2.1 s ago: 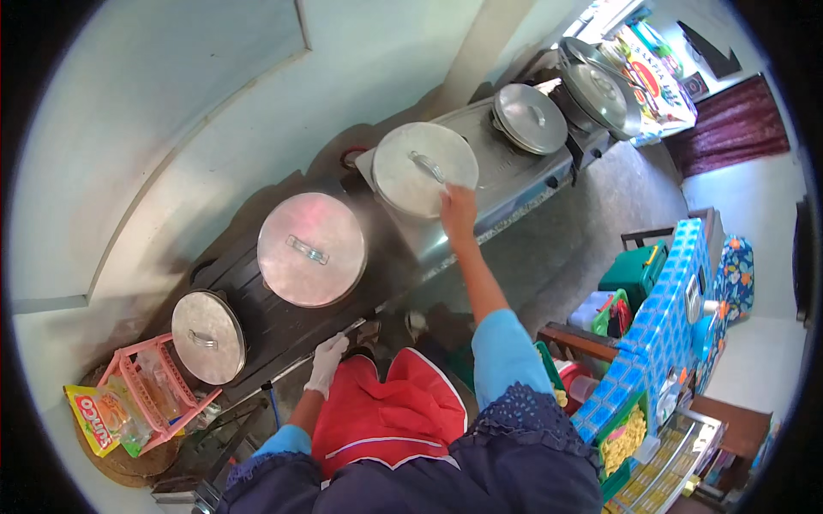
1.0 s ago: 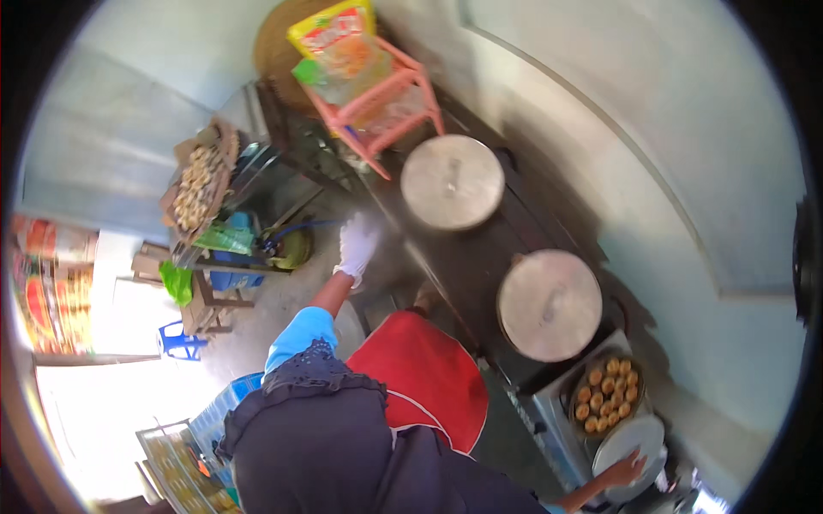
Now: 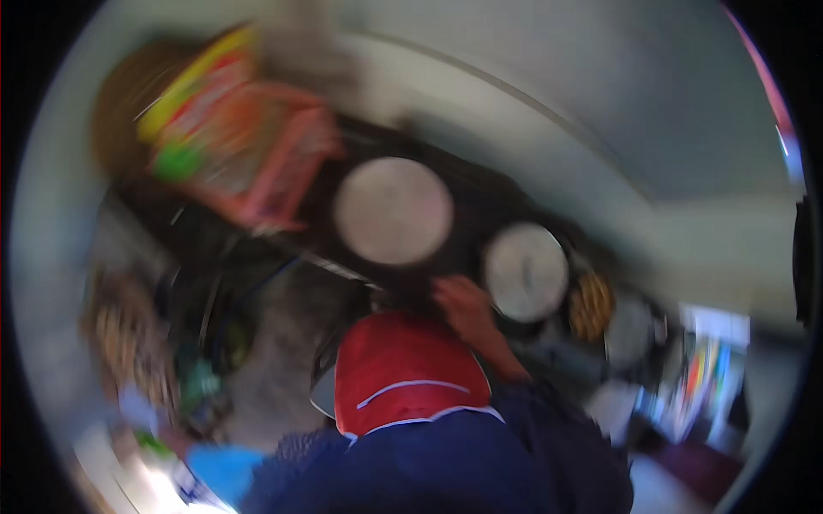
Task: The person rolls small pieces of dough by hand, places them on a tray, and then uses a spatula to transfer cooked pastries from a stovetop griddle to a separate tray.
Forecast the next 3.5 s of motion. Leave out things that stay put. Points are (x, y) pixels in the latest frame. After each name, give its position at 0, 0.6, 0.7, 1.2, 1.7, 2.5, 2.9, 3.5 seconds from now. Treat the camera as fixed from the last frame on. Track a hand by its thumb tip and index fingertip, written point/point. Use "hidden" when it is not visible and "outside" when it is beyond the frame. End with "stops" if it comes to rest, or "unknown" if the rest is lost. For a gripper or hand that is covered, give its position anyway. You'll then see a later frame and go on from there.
small metal tongs: (318, 339) (539, 322) (590, 349) (606, 331) (610, 319) (587, 337) (600, 345) (456, 316)
left hand: (140, 349)/(137, 343) (546, 323)/(542, 311) (566, 323)/(561, 312) (579, 309)/(578, 289) (579, 295)/(582, 277) (576, 303)/(576, 292) (573, 309)/(577, 294) (465, 343)/(454, 334)
right hand: (438, 297)/(436, 285) (540, 342)/(541, 330) (570, 350)/(571, 344) (589, 334)/(589, 330) (599, 326)/(595, 324) (590, 339)/(584, 340) (603, 355)/(599, 351) (469, 338)/(463, 332)

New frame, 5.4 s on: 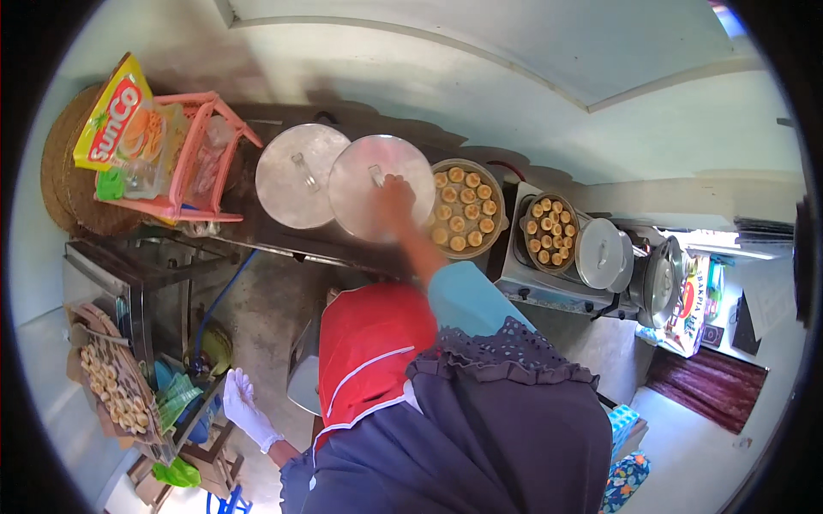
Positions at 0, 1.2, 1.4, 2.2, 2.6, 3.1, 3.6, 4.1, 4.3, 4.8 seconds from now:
long-handled metal spatula: hidden (88, 333) (107, 352) (590, 257) (597, 254) (584, 254) (570, 253) (571, 257) (591, 262) (552, 230)
bunch of round golden pastries: hidden hidden hidden (572, 234) (572, 234) (572, 234) (570, 223) (574, 233) (594, 241) (460, 225)
left hand: (230, 379)/(230, 368) (250, 421)/(250, 413) (240, 397)/(243, 387) (306, 293)/(311, 285) (314, 311)/(319, 306) (314, 325)/(317, 317) (326, 331)/(329, 324) (310, 325)/(314, 316) (303, 327)/(307, 318) (290, 362)/(294, 353)
right hand: (381, 189)/(390, 182) (115, 323)/(121, 325) (157, 376)/(153, 367) (588, 286)/(590, 282) (604, 278)/(602, 278) (603, 263)/(598, 260) (582, 268)/(577, 261) (587, 286)/(582, 275) (611, 291)/(607, 280) (620, 268)/(603, 245)

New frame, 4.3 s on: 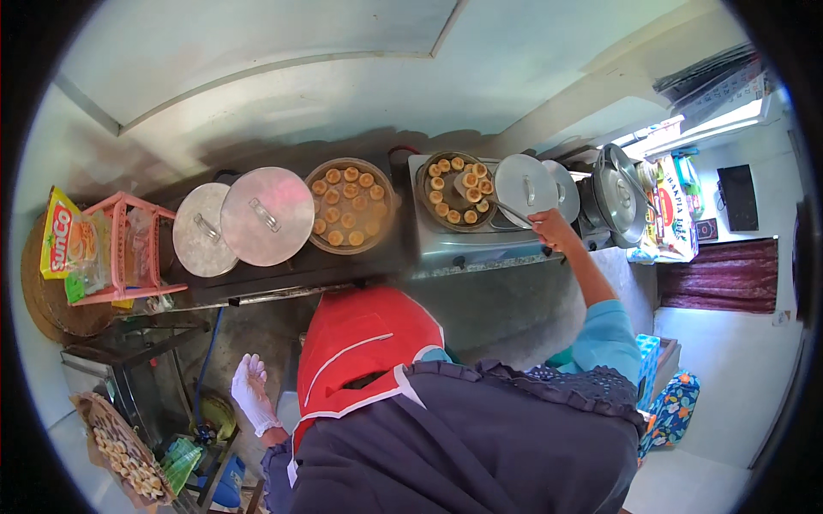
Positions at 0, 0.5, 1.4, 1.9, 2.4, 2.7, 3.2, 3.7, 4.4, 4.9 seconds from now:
long-handled metal spatula: (500, 206) (374, 192) (110, 450) (111, 448) (121, 457) (132, 454) (125, 462) (128, 460) (130, 477) (115, 471)
bunch of round golden pastries: (477, 182) (257, 232) (126, 458) stops
left hand: (242, 363)/(246, 355) (248, 398)/(250, 390) (286, 455)/(287, 449) (272, 451)/(272, 445) (277, 454)/(277, 447) (279, 454)/(279, 447) (269, 463)/(268, 456) (191, 478)/(190, 471) (149, 468)/(164, 497) (154, 477)/(171, 504)
right hand: (534, 226)/(527, 217) (454, 192)/(430, 179) (106, 422)/(102, 430) (104, 413)/(101, 426) (121, 431)/(115, 435) (124, 434)/(123, 432) (104, 444)/(108, 442) (109, 438)/(112, 435) (114, 465)/(116, 462) (105, 444)/(103, 452)

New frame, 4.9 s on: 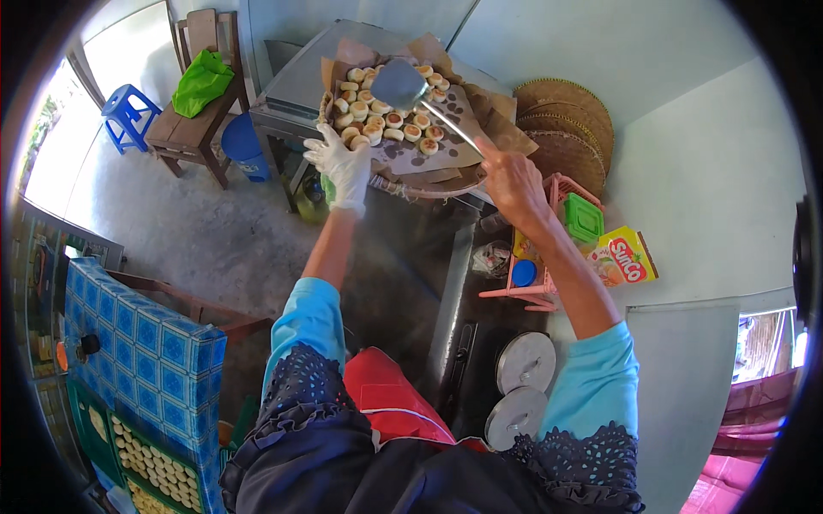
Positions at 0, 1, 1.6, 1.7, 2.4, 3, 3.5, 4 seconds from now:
long-handled metal spatula: (446, 122) (531, 274) (551, 396) (559, 429) outside outside outside outside
left hand: (368, 145)/(316, 124) (353, 134)/(326, 100) (377, 128)/(376, 118) (395, 136)/(390, 122) (512, 319)/(529, 303) (489, 344)/(502, 325) (517, 366)/(535, 351) (488, 354)/(488, 336)
right hand: (493, 170)/(483, 143) (537, 347)/(544, 328) (531, 457)/(538, 442) (535, 482)/(541, 470) outside outside outside outside

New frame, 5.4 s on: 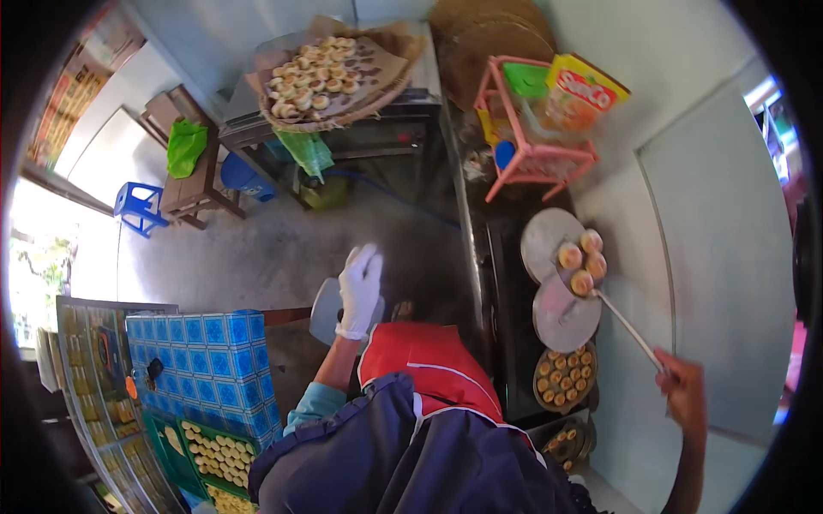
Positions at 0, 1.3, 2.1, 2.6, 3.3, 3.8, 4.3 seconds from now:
long-handled metal spatula: (621, 321) (427, 110) (543, 229) (576, 476) (537, 480) (553, 467) (549, 459)
bunch of four golden pastries: (584, 262) (340, 90) hidden hidden hidden hidden hidden
left hand: (373, 259)/(370, 250) (326, 122)/(323, 126) (374, 166)/(384, 165) (360, 261)/(353, 266) (395, 268)/(390, 272) (363, 276)/(359, 280) (373, 285)/(368, 289)
right hand: (658, 378)/(654, 350) (462, 165)/(459, 143) (535, 290)/(532, 282) (553, 501)/(557, 499) (535, 501)/(535, 499) (552, 491)/(552, 487) (536, 483)/(539, 482)

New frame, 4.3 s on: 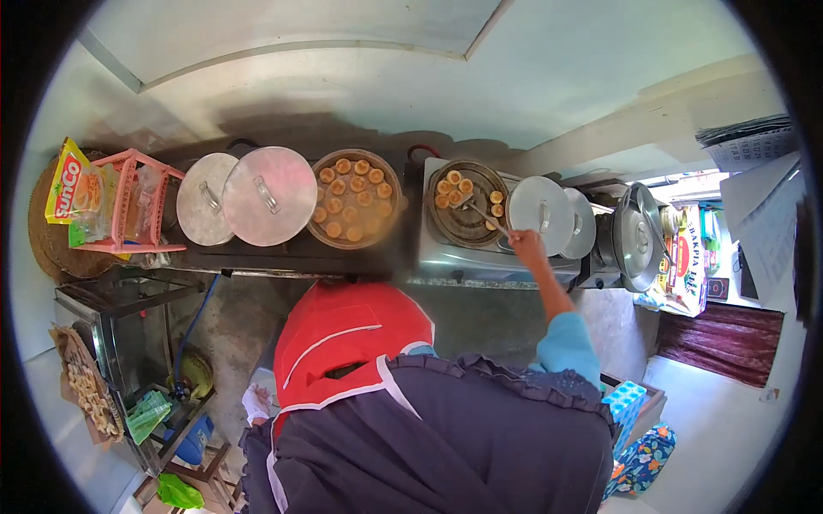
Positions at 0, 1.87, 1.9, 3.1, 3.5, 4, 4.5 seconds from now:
long-handled metal spatula: (484, 215) (357, 175) (324, 178) (59, 373) (205, 314) (468, 243) (490, 212)
bunch of five golden pastries: (453, 190) (254, 200) (227, 211) (87, 407) hidden hidden hidden
left hand: (250, 381)/(256, 383) (271, 386)/(273, 388) (272, 388)/(274, 390) (316, 416)/(319, 417) (267, 402)/(269, 407) (235, 350)/(237, 355) (251, 359)/(254, 360)
right hand: (510, 239)/(510, 233) (436, 177)/(425, 165) (397, 166)/(388, 155) (69, 344)/(64, 348) (256, 318)/(256, 309) (468, 254)/(464, 255) (469, 206)/(464, 205)

